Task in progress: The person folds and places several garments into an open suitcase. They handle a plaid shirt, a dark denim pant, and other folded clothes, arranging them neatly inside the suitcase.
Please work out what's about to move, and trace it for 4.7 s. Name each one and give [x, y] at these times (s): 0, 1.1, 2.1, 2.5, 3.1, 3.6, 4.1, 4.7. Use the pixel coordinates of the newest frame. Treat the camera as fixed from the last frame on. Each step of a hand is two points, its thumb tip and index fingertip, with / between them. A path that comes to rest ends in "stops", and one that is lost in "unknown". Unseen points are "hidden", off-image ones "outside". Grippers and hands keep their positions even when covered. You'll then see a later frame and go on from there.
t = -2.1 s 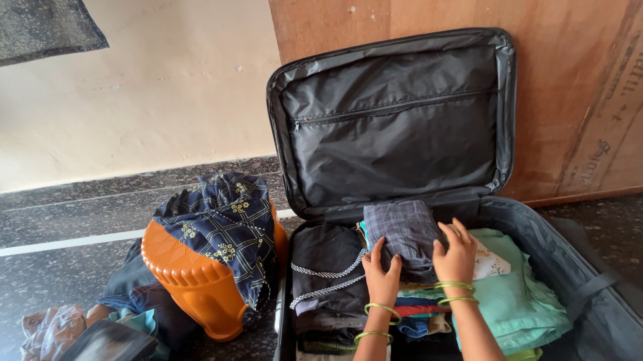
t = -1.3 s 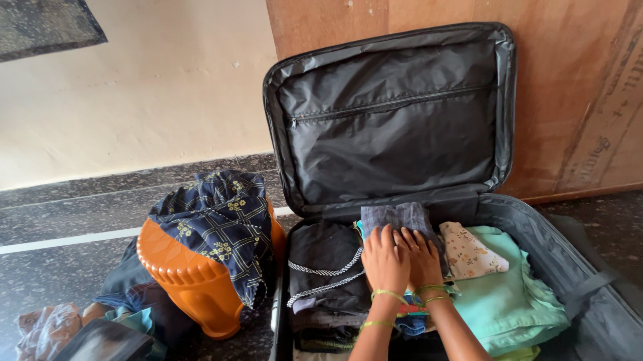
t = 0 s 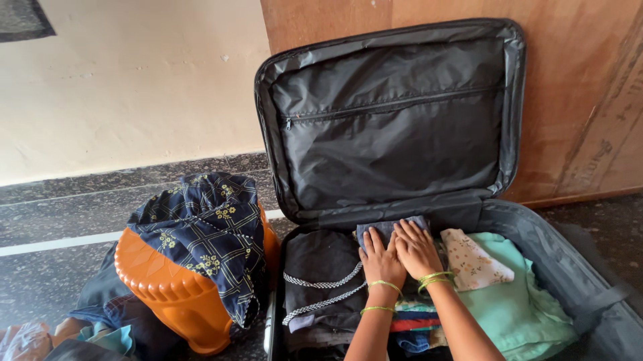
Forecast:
folded grey-blue plaid shirt: [396, 244] [395, 246] [403, 247] [403, 245] [402, 244] [402, 246] [407, 248] [409, 246]
left hand: [399, 247]/[393, 228] [396, 241]/[378, 228] [394, 241]/[374, 231] [394, 240]/[373, 232] [397, 243]/[381, 225] [414, 273]/[394, 248] [412, 318]/[394, 275] [405, 316]/[388, 276]
right hand: [399, 243]/[396, 228] [403, 241]/[401, 228] [418, 270]/[418, 247] [403, 301]/[418, 254] [412, 308]/[420, 253] [413, 313]/[421, 259] [428, 304]/[427, 260] [410, 304]/[405, 262]

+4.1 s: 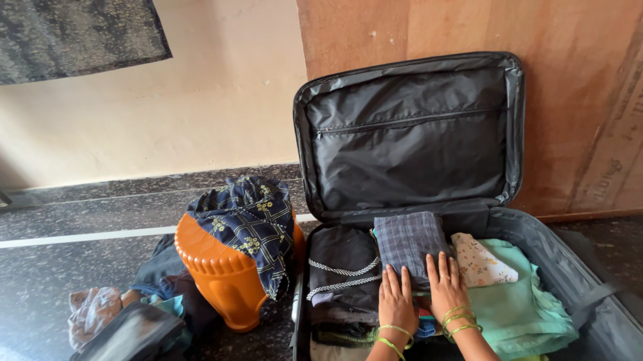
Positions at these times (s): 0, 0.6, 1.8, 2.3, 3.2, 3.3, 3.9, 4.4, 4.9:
left hand: [416, 306]/[401, 267] [409, 301]/[394, 265] [410, 304]/[405, 263] [415, 307]/[417, 269] [419, 306]/[419, 266] [420, 306]/[419, 266] [421, 301]/[414, 262] [390, 286]/[386, 251] [323, 276]/[317, 243]
right hand: [431, 297]/[431, 256] [414, 291]/[410, 253] [445, 277]/[449, 257] [451, 281]/[453, 266] [434, 284]/[433, 274] [432, 285]/[431, 273] [426, 289]/[424, 267] [394, 283]/[398, 255] [334, 281]/[329, 247]

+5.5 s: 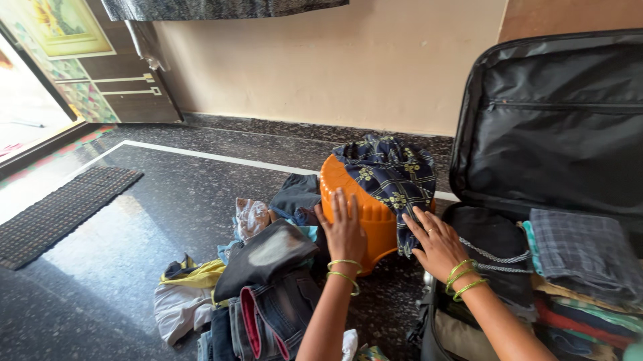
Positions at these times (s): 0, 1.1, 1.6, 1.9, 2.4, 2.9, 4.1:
dark faded denim pants: [266, 256] [258, 252] [318, 152] [411, 174] [548, 174] [564, 211] [632, 272]
left hand: [357, 225]/[351, 194] [292, 219]/[291, 219] [310, 143]/[304, 135] [373, 126]/[374, 129] [542, 127]/[544, 129] [516, 159]/[514, 159] [483, 228]/[479, 222]
right hand: [415, 250]/[404, 212] [421, 254]/[412, 216] [423, 252]/[423, 214] [445, 245]/[460, 207] [529, 290]/[533, 275] [607, 320]/[596, 320] outside

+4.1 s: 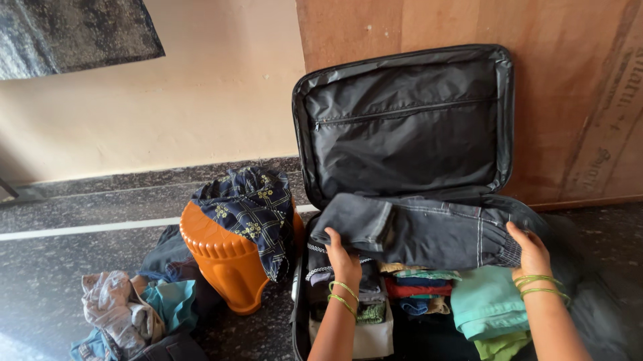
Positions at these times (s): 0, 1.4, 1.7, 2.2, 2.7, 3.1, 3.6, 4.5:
dark faded denim pants: [422, 233] [416, 249] [413, 248] [388, 246] stops
left hand: [328, 228]/[331, 223] [353, 263]/[346, 229] [341, 234]/[337, 225] [277, 218]/[281, 214] [277, 219]/[270, 216] [271, 224]/[262, 211] [332, 217]/[341, 196] [346, 225]/[356, 212]
right hand: [510, 225]/[511, 221] [491, 252]/[515, 252] [492, 252]/[514, 252] [492, 252]/[515, 251] [490, 251]/[515, 249] [489, 254]/[512, 250] [483, 256]/[517, 242] [480, 254]/[511, 249]

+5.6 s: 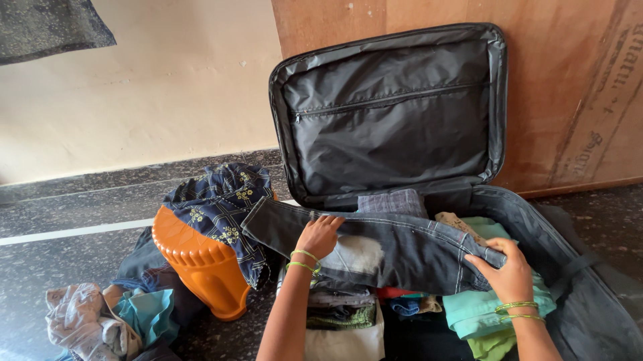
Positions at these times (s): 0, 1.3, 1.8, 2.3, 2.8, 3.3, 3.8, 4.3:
dark faded denim pants: [380, 249] [379, 253] [371, 251] [372, 256] [377, 272] [380, 275] [382, 276] [389, 273]
left hand: [333, 236]/[340, 218] [325, 239]/[332, 232] [295, 260]/[304, 254] [263, 273]/[278, 265] [245, 293]/[256, 288] [245, 303]/[251, 298] [266, 334]/[262, 328] [314, 277]/[309, 266]
right hand: [469, 257]/[489, 245] [488, 272]/[488, 262] [479, 283]/[481, 259] [505, 296]/[492, 276] [523, 331]/[503, 323] [519, 338]/[506, 336] [523, 335]/[513, 334] [517, 326]/[505, 321]

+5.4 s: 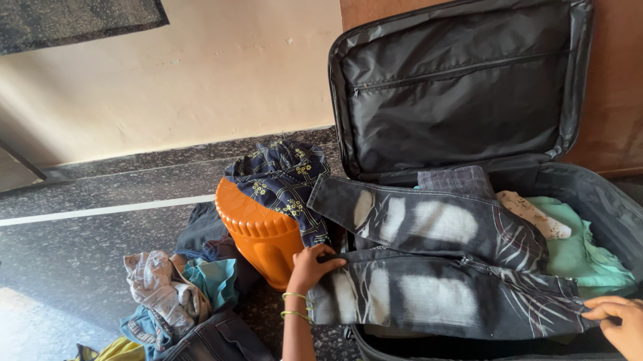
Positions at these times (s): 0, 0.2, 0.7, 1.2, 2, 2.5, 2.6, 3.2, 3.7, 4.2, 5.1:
dark faded denim pants: [444, 258] [441, 258] [432, 259] [434, 254] [449, 228] [451, 225] [448, 224] [436, 227] [435, 229] [437, 226] [446, 219]
left hand: [346, 264]/[333, 255] [328, 270]/[314, 264] [305, 260]/[302, 259] [293, 244]/[298, 240] [315, 189]/[314, 189] [318, 190]/[312, 190] [320, 190]/[308, 191] [321, 191]/[319, 189] [346, 210]/[343, 208] [341, 211]/[342, 209] [338, 211]/[339, 208]
right hand: [592, 311]/[577, 307] [591, 313]/[577, 309] [600, 320]/[588, 317] [599, 307]/[591, 302] [584, 239]/[580, 234] [568, 220]/[571, 213] [567, 226]/[571, 219] [543, 232]/[569, 234] [548, 237]/[565, 262] [562, 228]/[575, 244] [587, 227]/[587, 204]

